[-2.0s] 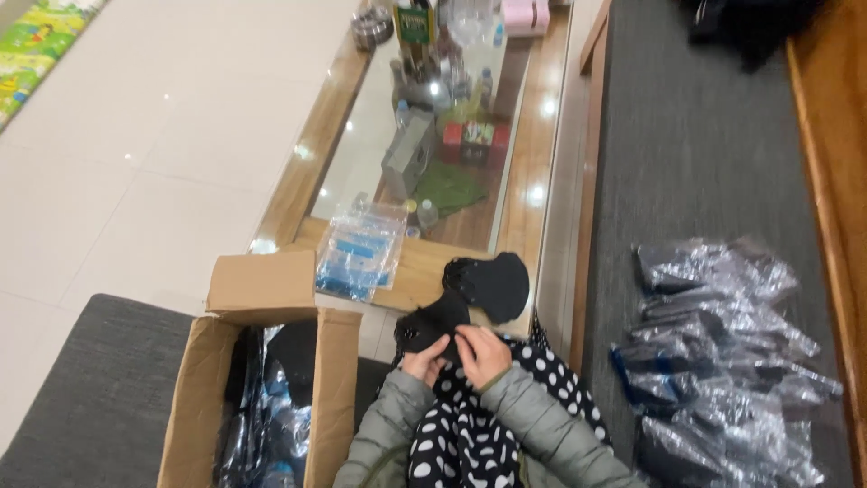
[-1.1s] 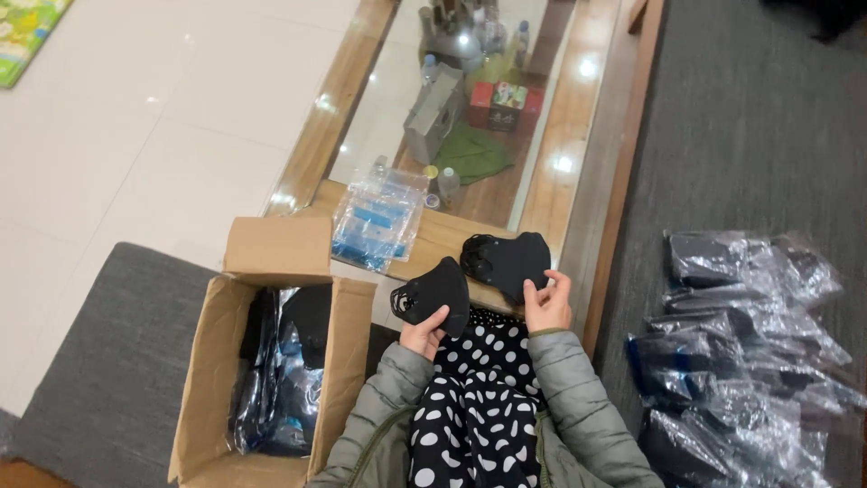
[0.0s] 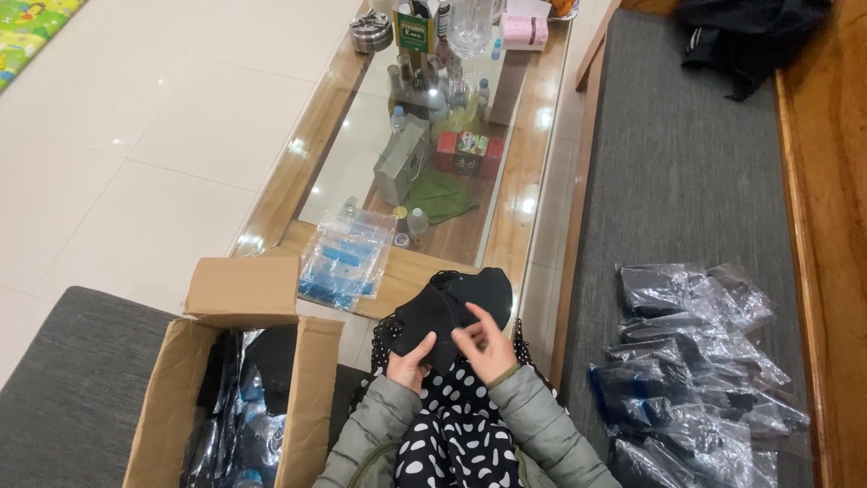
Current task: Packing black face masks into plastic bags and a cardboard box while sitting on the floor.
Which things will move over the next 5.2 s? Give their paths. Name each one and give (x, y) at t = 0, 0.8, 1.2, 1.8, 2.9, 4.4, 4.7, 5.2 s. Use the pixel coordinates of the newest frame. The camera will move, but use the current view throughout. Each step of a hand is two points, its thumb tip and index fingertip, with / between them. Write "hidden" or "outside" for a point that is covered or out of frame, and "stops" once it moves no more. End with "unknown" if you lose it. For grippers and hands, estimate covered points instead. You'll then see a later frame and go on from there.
small bunch of black face masks: (425, 327) (456, 342) (446, 340) (429, 332) (408, 320) (449, 343) stops
left hand: (430, 340)/(430, 330) (456, 360)/(455, 350) (447, 352)/(446, 346) (445, 352)/(442, 344) (425, 337)/(404, 325) (450, 360)/(449, 351) stops
right hand: (457, 338)/(468, 306) (479, 330)/(479, 313) (468, 339)/(469, 328) (463, 346)/(463, 334) (498, 323)/(509, 315) (473, 330)/(483, 300) (476, 330)/(476, 308) (474, 330)/(473, 323)

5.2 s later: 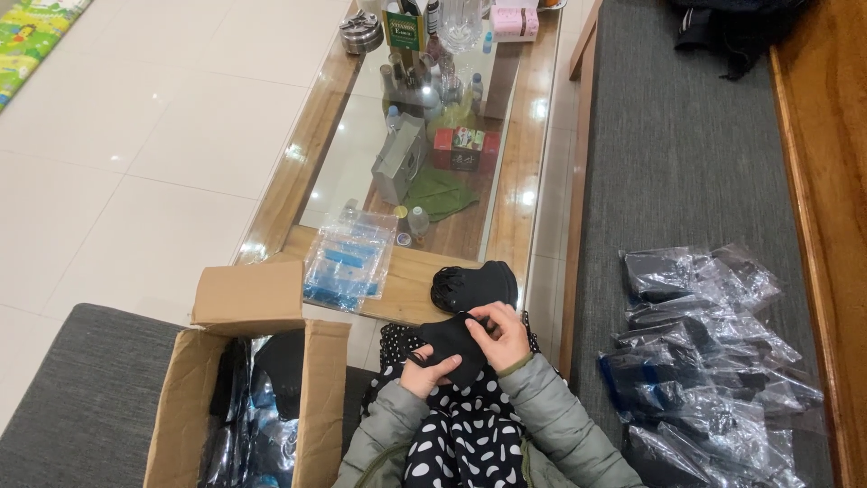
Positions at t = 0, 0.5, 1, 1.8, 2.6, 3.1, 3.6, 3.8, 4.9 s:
small bunch of black face masks: (451, 344) (428, 332) (427, 339) (402, 319) (421, 323) (446, 336) (420, 326) (418, 332) (402, 325)
left hand: (455, 360)/(454, 353) (437, 345)/(435, 339) (435, 350)/(431, 338) (422, 332)/(394, 332) (441, 343)/(423, 334) (458, 355)/(447, 344) (440, 338)/(426, 333) (446, 348)/(428, 337) (424, 329)/(387, 336)
right hand: (472, 325)/(470, 318) (454, 346)/(455, 332) (463, 332)/(457, 324) (498, 308)/(506, 301) (492, 309)/(507, 298) (467, 317)/(469, 299) (450, 339)/(453, 328) (449, 340)/(452, 330) (498, 310)/(505, 304)

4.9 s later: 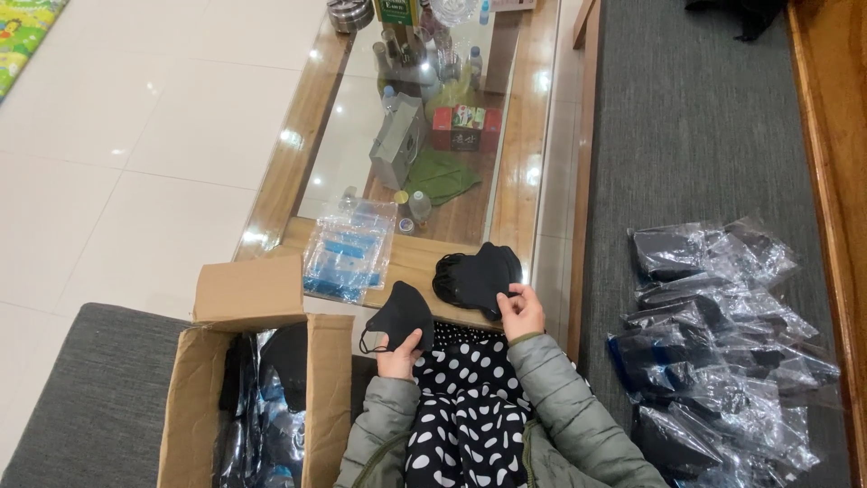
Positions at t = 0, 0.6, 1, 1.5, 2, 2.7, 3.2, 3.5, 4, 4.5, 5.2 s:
thick stack of black face masks: (481, 277) (481, 277) (481, 277) (481, 277) (481, 277) (482, 275) (478, 279) (476, 283) (476, 286) (469, 289) (470, 291)
left hand: (425, 318)/(388, 326) (430, 324)/(394, 329) (435, 328)/(417, 322) (438, 329)/(421, 322) (440, 329)/(408, 326) (435, 331)/(420, 314) (435, 329)/(422, 311) (445, 313)/(435, 287) (465, 301)/(460, 257) (465, 303)/(455, 247) (468, 298)/(469, 275)
right hand: (500, 295)/(506, 289) (501, 300)/(514, 279) (498, 298)/(505, 281) (472, 310)/(468, 304) (450, 325)/(451, 317) (501, 284)/(523, 267) (487, 287)/(524, 263) (484, 294)/(517, 271) (471, 305)/(501, 267) (472, 307)/(489, 261) (477, 305)/(479, 280)

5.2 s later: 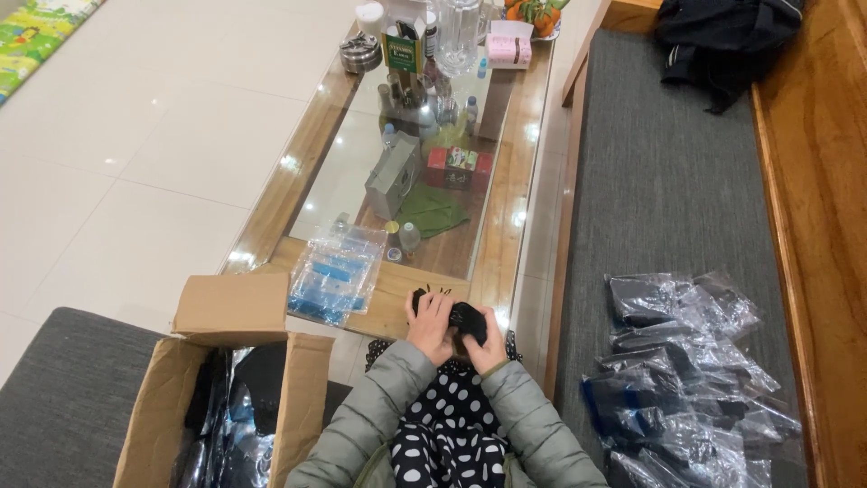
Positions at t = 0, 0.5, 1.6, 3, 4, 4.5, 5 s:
left hand: (455, 325)/(458, 302) (456, 330)/(461, 296) (452, 329)/(461, 294) (443, 330)/(466, 296) (446, 338)/(467, 298) (452, 337)/(467, 295) (447, 310)/(433, 290)

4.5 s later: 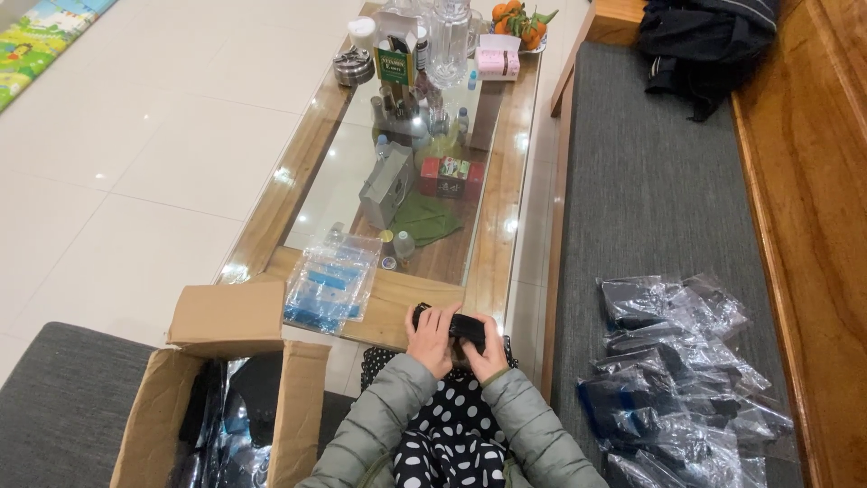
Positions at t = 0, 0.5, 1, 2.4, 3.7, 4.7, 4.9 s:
thick stack of black face masks: (458, 325) (448, 336) (447, 334) (495, 321) (476, 326) (451, 320) (454, 326)
clear plastic bag with blue print: (331, 283) (331, 283) (331, 283) (420, 306) (437, 296) (445, 319) (450, 322)
left hand: (446, 344)/(460, 302) (441, 317)/(426, 299) (430, 311)/(428, 301) (441, 334)/(433, 305) (456, 332)/(455, 333) (467, 345)/(456, 331) (446, 343)/(440, 330)
right hand: (461, 339)/(468, 317) (452, 334)/(457, 316) (452, 333)/(460, 319) (500, 323)/(514, 314) (468, 326)/(480, 316) (468, 340)/(472, 310) (478, 338)/(478, 307)

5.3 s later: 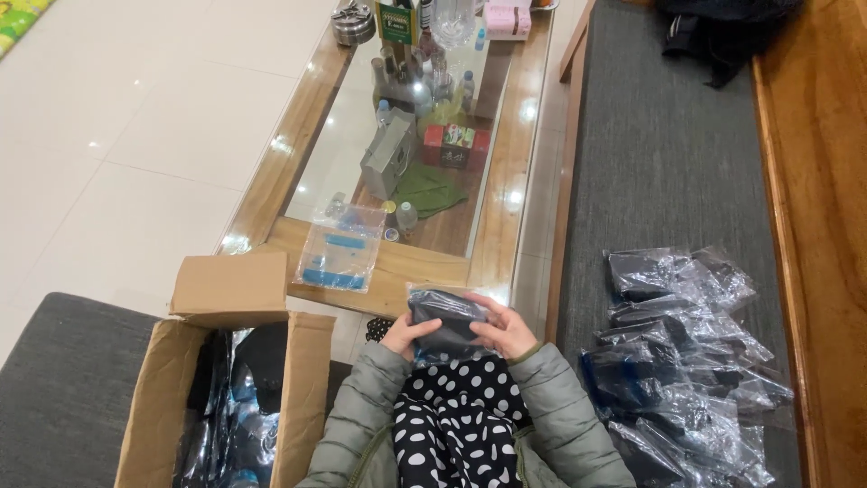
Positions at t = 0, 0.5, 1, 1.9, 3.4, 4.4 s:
thick stack of black face masks: (447, 323) (452, 316) (466, 306) (524, 296) (685, 369) (685, 369)
clear plastic bag with blue print: (447, 323) (454, 304) (466, 306) (524, 293) (688, 368) (688, 368)
left hand: (442, 325)/(438, 308) (443, 316)/(434, 292) (454, 317)/(448, 289) (446, 321)/(444, 315) (371, 369)/(370, 353) (260, 333)/(218, 345)
right hand: (466, 324)/(465, 287) (461, 323)/(484, 282) (464, 323)/(478, 281) (514, 304)/(541, 285) (563, 327)/(579, 318) (435, 384)/(428, 376)

